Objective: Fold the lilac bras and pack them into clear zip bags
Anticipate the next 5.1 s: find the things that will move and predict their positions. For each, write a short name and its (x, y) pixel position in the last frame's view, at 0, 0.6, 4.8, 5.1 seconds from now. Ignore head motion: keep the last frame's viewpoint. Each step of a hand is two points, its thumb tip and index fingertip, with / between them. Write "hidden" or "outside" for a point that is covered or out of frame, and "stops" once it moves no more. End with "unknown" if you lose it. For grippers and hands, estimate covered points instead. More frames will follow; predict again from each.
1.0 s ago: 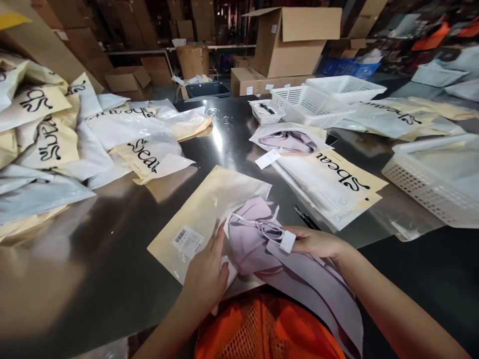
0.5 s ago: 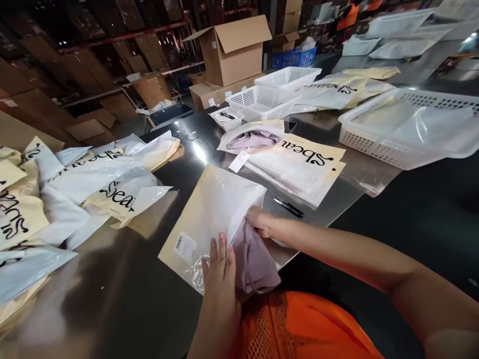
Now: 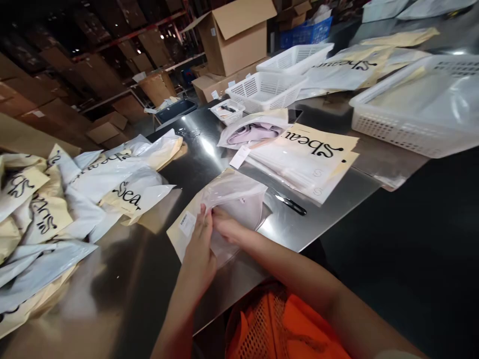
lilac bra: (236, 214) (216, 218) hidden hidden
clear and cream zip bag: (221, 211) (209, 208) hidden hidden
clear and cream zip bag: (133, 197) (133, 197) hidden (139, 210)
left hand: (206, 249)/(211, 208) (180, 237)/(195, 198) unknown
right hand: (208, 215)/(208, 214) (246, 206)/(257, 172) unknown

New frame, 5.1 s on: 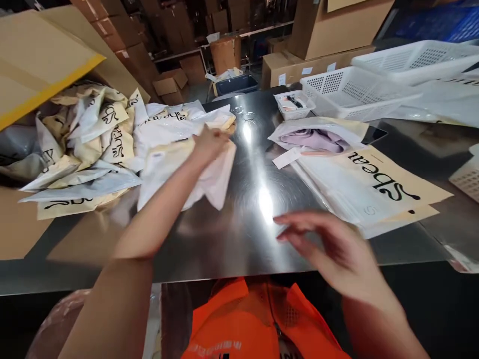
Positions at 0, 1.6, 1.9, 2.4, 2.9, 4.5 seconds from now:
clear and cream zip bag: (187, 172) (230, 203) (239, 210) (251, 213) (272, 208) (246, 224)
lilac bra: hidden hidden hidden (257, 227) (264, 226) (242, 220)
left hand: (224, 132)/(221, 138) (259, 228)/(259, 246) (202, 235)/(200, 248) (241, 243)/(233, 238) (238, 201)/(233, 209) (224, 241)/(229, 225)
right hand: (291, 239)/(281, 219) (270, 231)/(278, 242) (295, 222)/(300, 234) (277, 220)/(281, 216) (268, 234)/(269, 218) (258, 233)/(255, 224)

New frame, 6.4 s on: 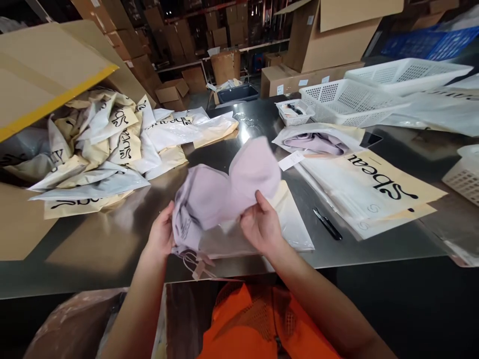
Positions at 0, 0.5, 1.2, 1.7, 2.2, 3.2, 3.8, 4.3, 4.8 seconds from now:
clear and cream zip bag: (273, 221) (273, 221) (273, 221) (273, 221) (273, 221) (273, 221) (246, 224) (245, 227) (244, 231)
lilac bra: (227, 191) (251, 190) (237, 225) (240, 223) (237, 223) (229, 214) (237, 227) (240, 227) outside
left hand: (177, 205)/(183, 203) (205, 215)/(226, 204) (143, 253)/(149, 243) (129, 247)/(124, 250) (120, 262)/(110, 269) (245, 275)/(251, 267) (216, 264)/(219, 257) unknown
right hand: (254, 191)/(246, 190) (269, 194)/(262, 188) (335, 230)/(329, 219) (360, 233)/(345, 217) (365, 230)/(362, 215) (235, 218)/(235, 198) (226, 237)/(236, 227) (248, 227)/(247, 227) (381, 252)/(320, 242)

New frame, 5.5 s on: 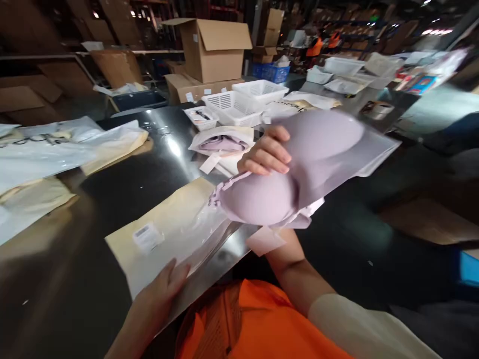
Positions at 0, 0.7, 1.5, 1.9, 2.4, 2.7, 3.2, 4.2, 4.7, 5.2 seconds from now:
clear and cream zip bag: (172, 239) (133, 198) (193, 204) (184, 200) (184, 203) (186, 205) (191, 212) (188, 215) (178, 245) (186, 241)
lilac bra: (299, 170) (200, 238) (194, 215) (191, 205) (191, 207) (196, 210) hidden hidden hidden hidden
left hand: (163, 284)/(183, 266) (154, 245)/(148, 209) (179, 261)/(200, 231) (161, 247)/(160, 204) (159, 251)/(164, 209) (162, 264)/(178, 221) (167, 274)/(191, 246) (166, 278)/(159, 298) (130, 318)/(115, 352) (107, 231)/(112, 241)
right hand: (290, 135)/(258, 127) (187, 221)/(193, 225) unknown

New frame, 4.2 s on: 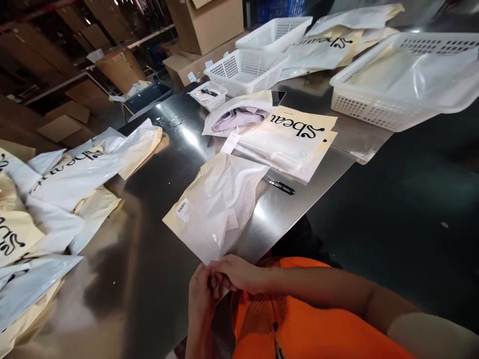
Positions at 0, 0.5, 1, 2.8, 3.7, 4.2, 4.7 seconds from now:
clear and cream zip bag: (217, 204) (215, 234) (221, 227) outside hidden hidden hidden
clear and cream zip bag: (37, 287) (37, 287) (37, 287) (37, 287) (37, 287) (110, 234) (161, 196)
left hand: (210, 263)/(209, 280) (189, 296)/(184, 321) (153, 227)/(160, 235) unknown
right hand: (209, 257)/(220, 276) (270, 184)/(283, 197) (218, 164)/(224, 167) outside unknown

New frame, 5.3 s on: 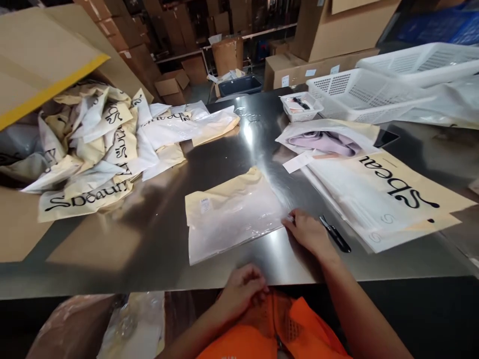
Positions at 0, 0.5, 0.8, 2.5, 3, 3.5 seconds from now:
clear and cream zip bag: (234, 212) (235, 219) (246, 219) (231, 216) (204, 210) (197, 210)
left hand: (265, 277)/(261, 284) (239, 247)/(236, 262) unknown
right hand: (286, 219)/(289, 219) (293, 235)/(302, 242) (311, 219)/(318, 225) unknown

